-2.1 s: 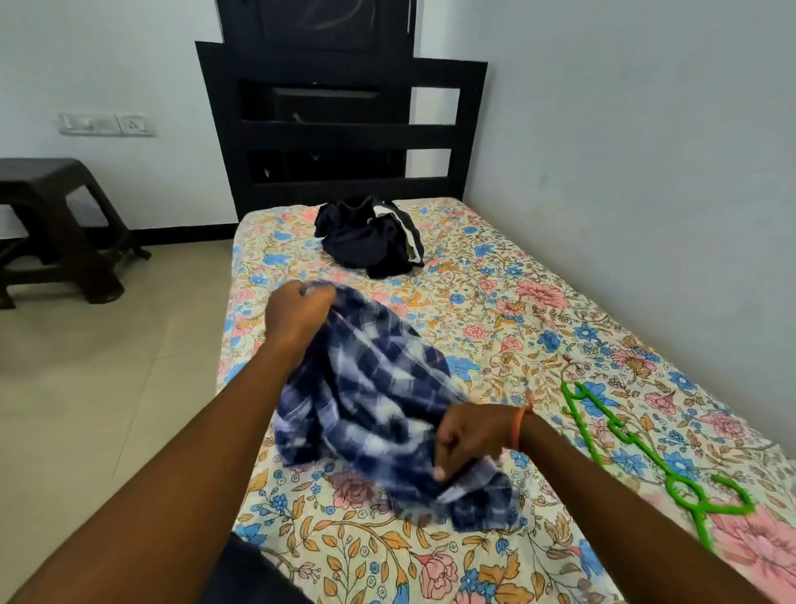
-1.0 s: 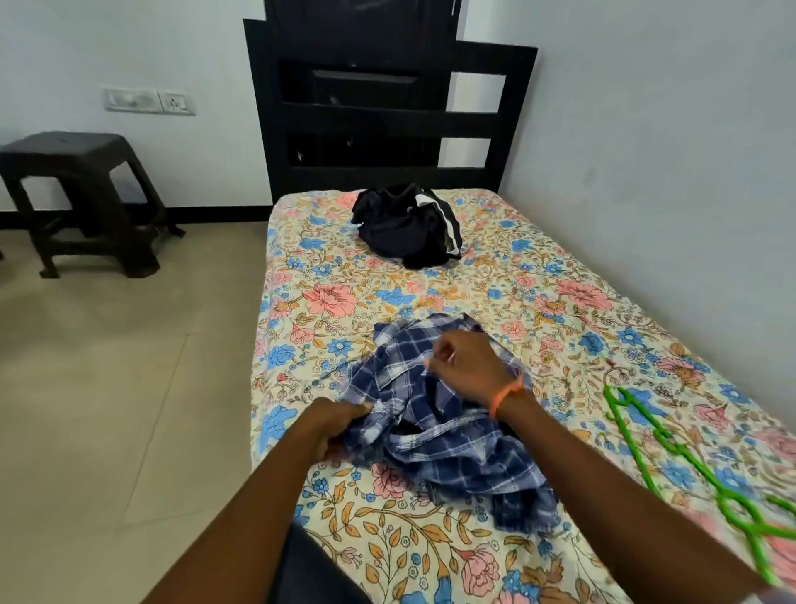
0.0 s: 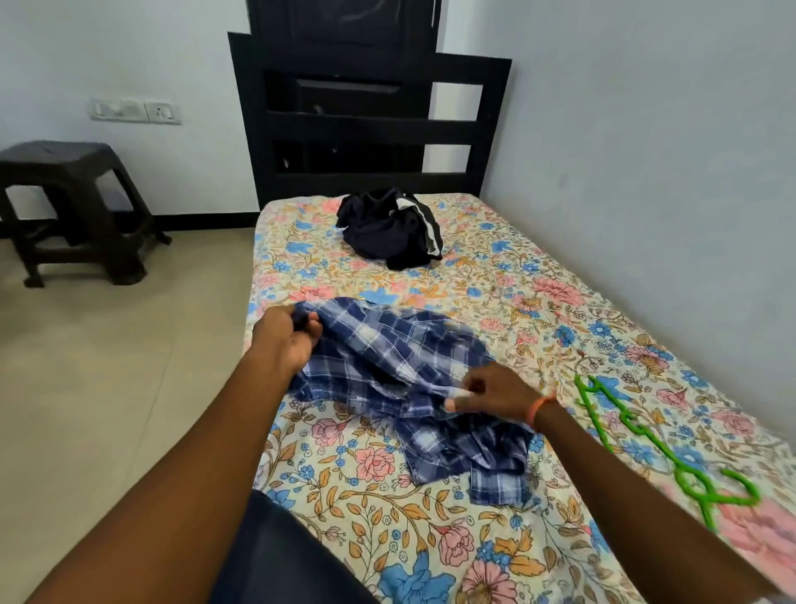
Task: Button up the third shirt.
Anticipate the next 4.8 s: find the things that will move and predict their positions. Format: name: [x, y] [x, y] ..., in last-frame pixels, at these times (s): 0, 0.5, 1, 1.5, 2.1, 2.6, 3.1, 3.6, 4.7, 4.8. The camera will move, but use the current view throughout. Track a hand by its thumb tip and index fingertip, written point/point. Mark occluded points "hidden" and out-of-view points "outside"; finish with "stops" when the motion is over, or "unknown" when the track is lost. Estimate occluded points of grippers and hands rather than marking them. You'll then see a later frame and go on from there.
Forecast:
blue plaid shirt: [410, 386] [428, 379] [432, 385] [431, 379] [405, 367] [427, 396] [418, 414] [458, 381] [464, 368] [466, 350]
left hand: [302, 314]/[302, 311] [319, 313]/[329, 317] [389, 307]/[403, 309] [331, 291]/[341, 277] [416, 391]/[420, 399] [339, 376]/[324, 355] [364, 357]/[363, 360] [437, 379]/[420, 334] [373, 238]/[385, 199] [344, 234]/[348, 189]
right hand: [444, 399]/[478, 402] [482, 319]/[484, 340] [462, 313]/[463, 305] [520, 349]/[540, 360] [452, 387]/[445, 388] [518, 384]/[525, 364] [384, 372]/[405, 324] [480, 284]/[459, 285] [509, 173]/[488, 167] [520, 161]/[505, 152]

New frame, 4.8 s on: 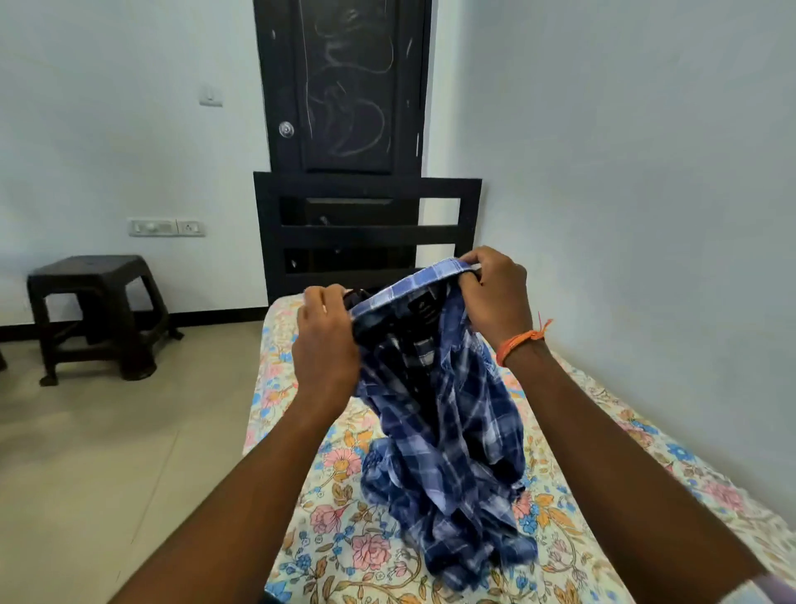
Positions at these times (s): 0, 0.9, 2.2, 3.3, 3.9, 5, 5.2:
blue plaid shirt: [442, 423] [437, 289] [433, 541] [417, 538] [405, 513] [402, 506] [406, 497]
green plastic hanger: hidden hidden [664, 548] [512, 393] [430, 368] [436, 399] [427, 392]
left hand: [341, 331]/[344, 298] [303, 47]/[314, 34] [389, 456]/[386, 471] [374, 418]/[374, 420] [365, 356]/[364, 370] [372, 327]/[379, 326] [373, 385]/[343, 363]
right hand: [470, 274]/[459, 268] outside/[523, 1] [604, 488]/[606, 484] [526, 353]/[523, 358] [446, 339]/[450, 341] [398, 366]/[415, 357] [392, 363]/[418, 377]

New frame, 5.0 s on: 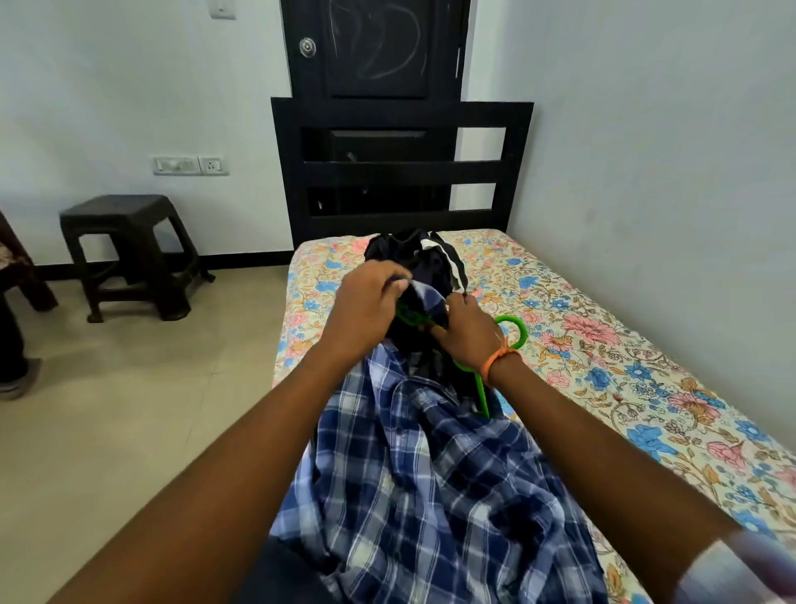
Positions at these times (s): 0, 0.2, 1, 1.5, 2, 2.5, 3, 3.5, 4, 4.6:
blue plaid shirt: [429, 479] [434, 468] [430, 498] [436, 509] [434, 513] [434, 513] [440, 506] [437, 502] [440, 504] [438, 498]
green plastic hanger: [473, 367] [463, 359] [463, 406] [467, 421] [467, 421] [467, 421] [470, 403] [468, 407] [468, 407] [486, 396]
left hand: [400, 281]/[408, 279] [399, 346]/[366, 319] [405, 466]/[396, 463] [403, 468]/[390, 461] [400, 468]/[389, 467] [405, 473]/[395, 478] [419, 465]/[413, 455] [417, 462]/[414, 456] [416, 462]/[413, 461] [415, 467]/[415, 463]
right hand: [429, 324]/[448, 314] [422, 320]/[451, 336] [458, 401]/[480, 408] [480, 399]/[471, 394] [495, 447]/[497, 444] [518, 437]/[532, 443] [501, 380]/[504, 386] [510, 414]/[500, 381] [493, 382]/[502, 380] [510, 368]/[514, 381]

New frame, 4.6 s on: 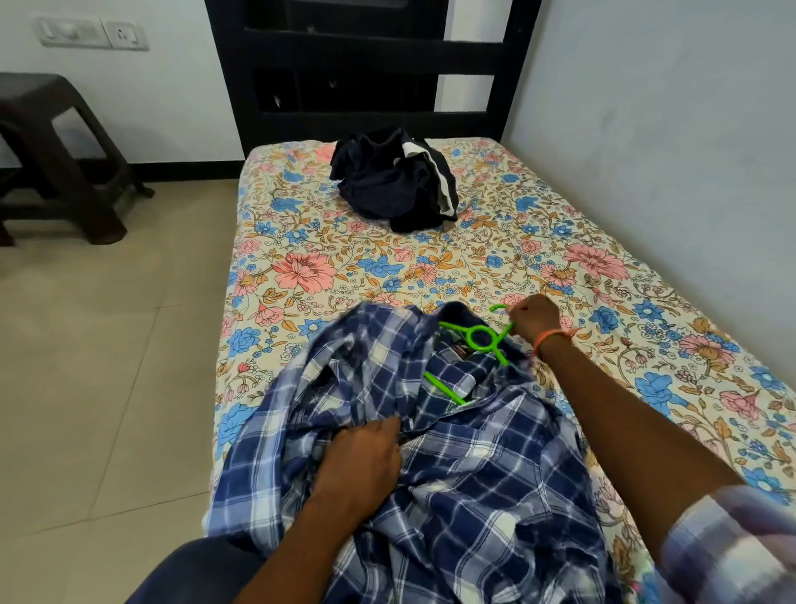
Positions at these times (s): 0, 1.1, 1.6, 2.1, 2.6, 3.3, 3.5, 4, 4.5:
blue plaid shirt: [423, 471] [413, 460] [419, 473] [418, 469] [414, 478] [412, 482] stops
left hand: [396, 436]/[396, 428] [395, 422]/[398, 425] [405, 427]/[420, 429] [425, 418]/[429, 423] [421, 414]/[423, 423] [423, 415]/[425, 428] [423, 413]/[424, 427] [422, 414]/[425, 427] [417, 411]/[419, 428]
right hand: [508, 309]/[512, 324] [440, 436]/[429, 411] [437, 439]/[435, 421] [450, 426]/[446, 418] [443, 428]/[442, 426] [443, 430]/[438, 426] [443, 433]/[441, 427] [435, 429]/[436, 423] [430, 431]/[432, 425]

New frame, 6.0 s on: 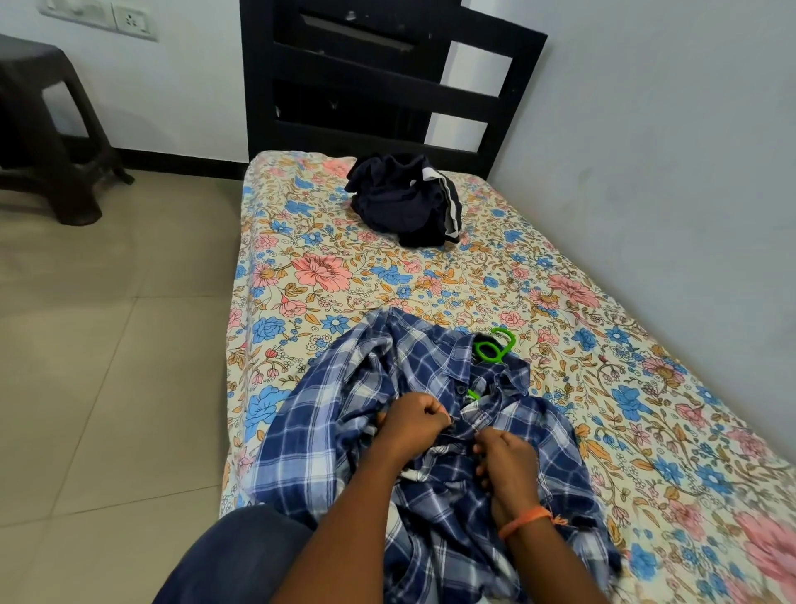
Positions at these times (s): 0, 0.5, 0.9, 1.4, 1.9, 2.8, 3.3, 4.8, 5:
left hand: [444, 414]/[443, 421] [445, 413]/[442, 423] [455, 409]/[454, 425] [459, 419]/[459, 434] [459, 417]/[461, 433] [455, 417]/[456, 435] [457, 417]/[458, 434] [466, 388]/[470, 396] [467, 384]/[471, 391]
right hand: [481, 437]/[475, 448] [482, 413]/[478, 428] [476, 434]/[471, 445] [470, 434]/[465, 439] [472, 439]/[469, 437] [472, 437]/[467, 434] [475, 434]/[468, 444] [497, 400]/[493, 400] [501, 379]/[497, 382]

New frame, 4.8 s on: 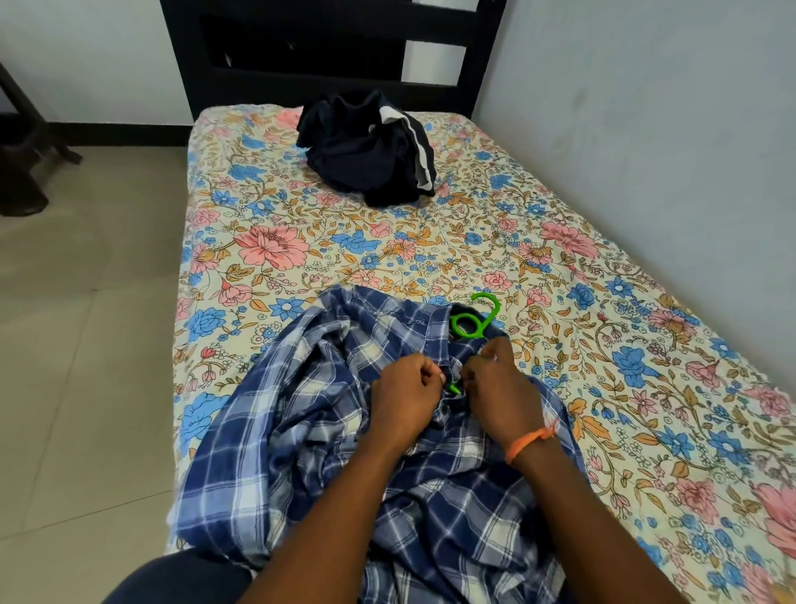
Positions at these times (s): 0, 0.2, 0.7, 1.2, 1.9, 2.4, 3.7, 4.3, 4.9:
blue plaid shirt: [417, 461] [410, 462] [414, 457] [415, 454] [410, 451] [414, 453] [399, 449] [398, 453] [401, 465]
left hand: [438, 372]/[442, 382] [439, 368]/[443, 377] [457, 372]/[459, 381] [458, 375]/[458, 391] [456, 375]/[452, 396] [461, 343]/[469, 358] [455, 383]/[456, 390] [453, 391]/[456, 401] [458, 376]/[460, 387]
right hand: [476, 381]/[471, 381] [478, 360]/[472, 363] [470, 375]/[466, 369] [468, 381]/[463, 383] [474, 386]/[461, 366] [483, 362]/[474, 362] [465, 388]/[462, 375] [463, 396]/[456, 385] [468, 388]/[463, 383]

